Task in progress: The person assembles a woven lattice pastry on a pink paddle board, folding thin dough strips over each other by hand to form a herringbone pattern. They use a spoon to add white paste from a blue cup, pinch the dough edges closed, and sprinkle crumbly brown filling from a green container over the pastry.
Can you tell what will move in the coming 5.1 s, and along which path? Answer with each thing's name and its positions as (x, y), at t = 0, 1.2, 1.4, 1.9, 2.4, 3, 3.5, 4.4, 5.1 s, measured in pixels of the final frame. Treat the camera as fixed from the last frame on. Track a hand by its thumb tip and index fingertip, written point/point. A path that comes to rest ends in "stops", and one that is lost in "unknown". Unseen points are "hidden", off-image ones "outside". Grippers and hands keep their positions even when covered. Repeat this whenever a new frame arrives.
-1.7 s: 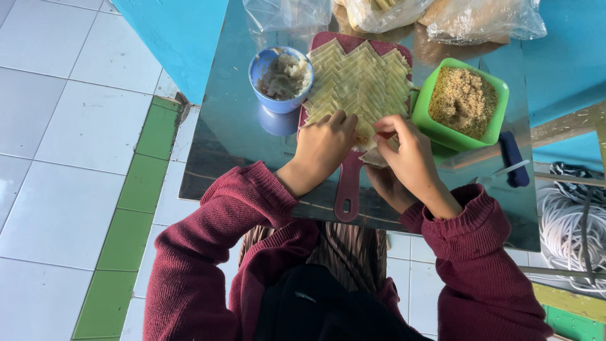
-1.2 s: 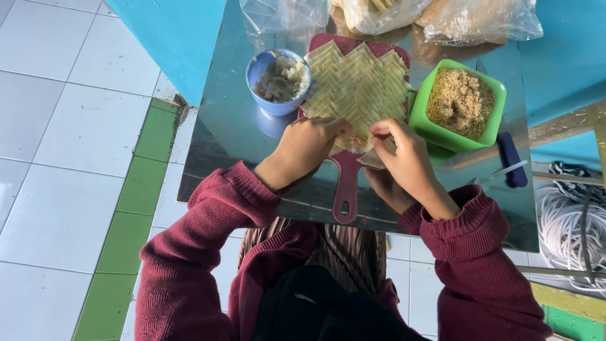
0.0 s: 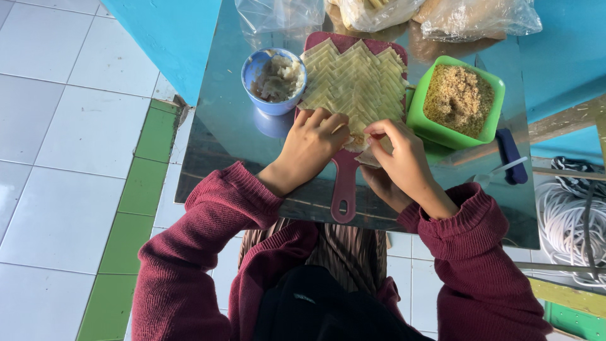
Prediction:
left hand: (340, 141)/(343, 135) (338, 156)/(352, 143) (339, 155)/(352, 143) (337, 157)/(350, 145) (339, 148)/(350, 139) (350, 135)/(344, 127) (353, 137)/(346, 130) (352, 143)/(348, 131) (354, 135)/(348, 128)
right hand: (369, 140)/(370, 130) (366, 143)/(365, 133) (368, 143)/(363, 136) (376, 152)/(360, 140) (372, 148)/(360, 141) (357, 150)/(360, 136) (363, 137)/(363, 131) (359, 144)/(362, 134) (366, 133)/(365, 129)

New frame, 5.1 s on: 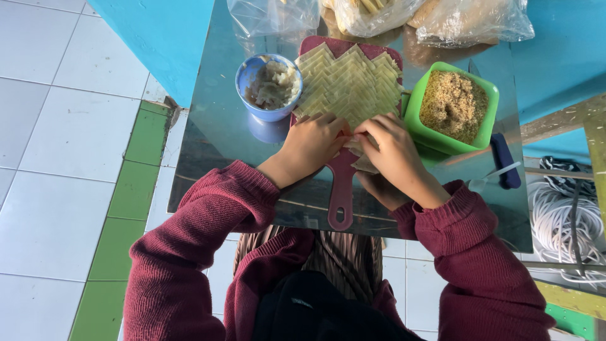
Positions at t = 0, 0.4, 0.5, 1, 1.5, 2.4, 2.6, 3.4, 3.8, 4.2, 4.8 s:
thin triangular dough wrapper: (349, 136) (353, 140) (353, 139) (351, 135) (353, 133) (351, 123) (351, 121) hidden hidden hidden hidden
left hand: (350, 140)/(343, 132) (346, 140)/(347, 133) (345, 142)/(346, 134) (342, 139)/(340, 131) (338, 142)/(346, 127) (336, 140)/(347, 111) (338, 139)/(339, 121) (342, 150)/(350, 139) (339, 146)/(345, 135) (334, 135)/(336, 125) (336, 138)/(330, 124)
right hand: (361, 137)/(361, 133) (364, 144)/(359, 136) (362, 147)/(359, 137) (360, 138)/(362, 132) (363, 139)/(358, 130) (367, 133)/(359, 122) (363, 127)/(358, 112) unknown

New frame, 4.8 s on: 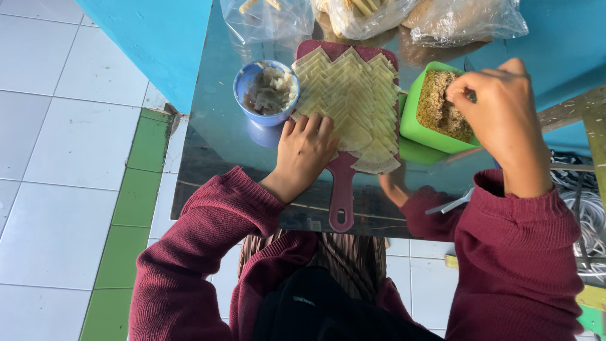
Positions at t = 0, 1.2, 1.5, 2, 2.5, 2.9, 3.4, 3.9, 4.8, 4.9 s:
left hand: (335, 140)/(328, 126) (340, 148)/(324, 132) (342, 146)/(324, 135) (342, 148)/(325, 135) (340, 145)/(333, 136) (340, 145)/(334, 133) (346, 144)/(335, 132) (337, 138)/(331, 131) (346, 144)/(343, 139) (345, 147)/(344, 140)
right hand: (450, 95)/(451, 99) (359, 139)/(351, 133) (357, 139)/(355, 134) (356, 138)/(359, 134) (354, 136)/(364, 134) (356, 136)/(359, 133) (353, 136)/(354, 130) (357, 137)/(358, 131) (367, 139)/(372, 131) (366, 138)/(370, 131)

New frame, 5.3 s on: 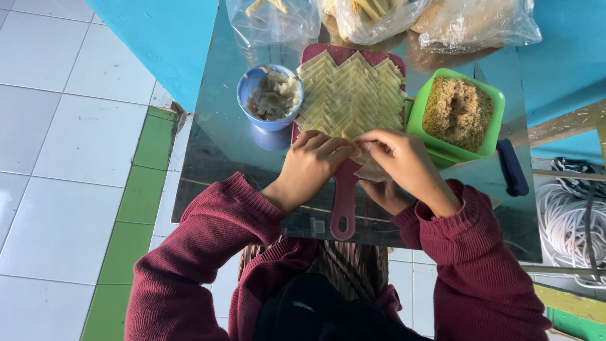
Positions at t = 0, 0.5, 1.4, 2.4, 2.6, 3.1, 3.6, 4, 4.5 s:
thin triangular dough wrapper: (356, 146) (358, 147) (352, 148) (354, 147) (353, 146) (354, 139) (355, 137) (355, 134) (353, 131)
left hand: (340, 161)/(350, 148) (338, 160)/(351, 146) (343, 154)/(343, 143) (346, 147)/(348, 137) (345, 148)/(349, 135) (347, 137)/(347, 131) (347, 141)/(342, 133) (346, 138)/(344, 131) (348, 132)/(345, 124)
right hand: (368, 147)/(364, 139) (375, 157)/(362, 149) (356, 162)/(359, 146) (362, 146)/(361, 140) (359, 147)/(361, 139) (362, 139)/(363, 134) stops

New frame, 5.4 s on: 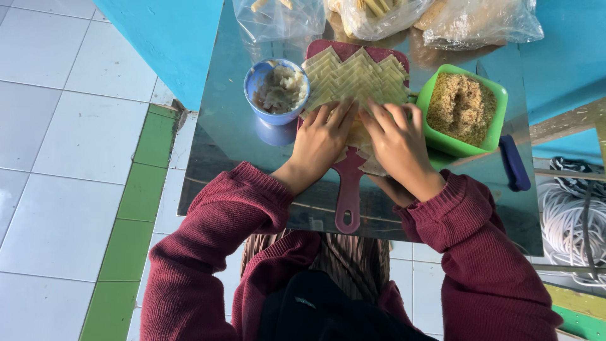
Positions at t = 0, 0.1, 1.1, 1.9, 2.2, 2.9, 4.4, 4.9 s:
thin triangular dough wrapper: (358, 112) (358, 111) (362, 107) (361, 58) hidden hidden hidden hidden
left hand: (341, 131)/(352, 103) (341, 129)/(351, 104) (343, 130)/(344, 104) (338, 133)/(355, 90) (341, 142)/(357, 99) (332, 140)/(340, 113) (341, 142)/(330, 127) (342, 143)/(334, 123)
right hand: (374, 130)/(367, 113) (373, 128)/(365, 111) (370, 110)/(372, 100) (373, 53)/(369, 51) unknown

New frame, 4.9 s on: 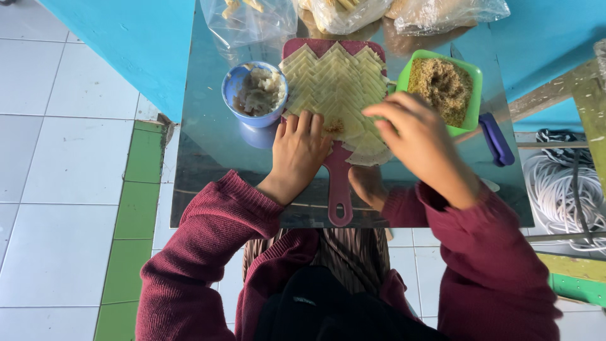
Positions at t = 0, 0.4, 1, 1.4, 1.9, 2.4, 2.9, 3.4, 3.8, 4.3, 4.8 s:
clear plastic spoon: (487, 185) (453, 178) (440, 171) (439, 170) (425, 166) (391, 174) (388, 175) (393, 179) (398, 182) (391, 180) (359, 130)
left hand: (330, 139)/(319, 119) (330, 138)/(321, 121) (330, 138)/(322, 122) (331, 137)/(323, 122) (340, 137)/(335, 125) (352, 157)/(359, 144) (364, 187)/(374, 172) (377, 186)/(376, 176) (376, 181)/(376, 175) (369, 186)/(374, 174) (353, 133)/(342, 116)
right hand: (380, 125)/(372, 116) (448, 177)/(451, 165) (430, 171)/(434, 162) (448, 172)/(452, 163) (422, 168)/(425, 159) (392, 177)/(391, 165) (399, 181)/(399, 171) (391, 183)/(392, 175) (405, 188)/(406, 174) (406, 186)/(405, 174) (376, 125)/(379, 122)

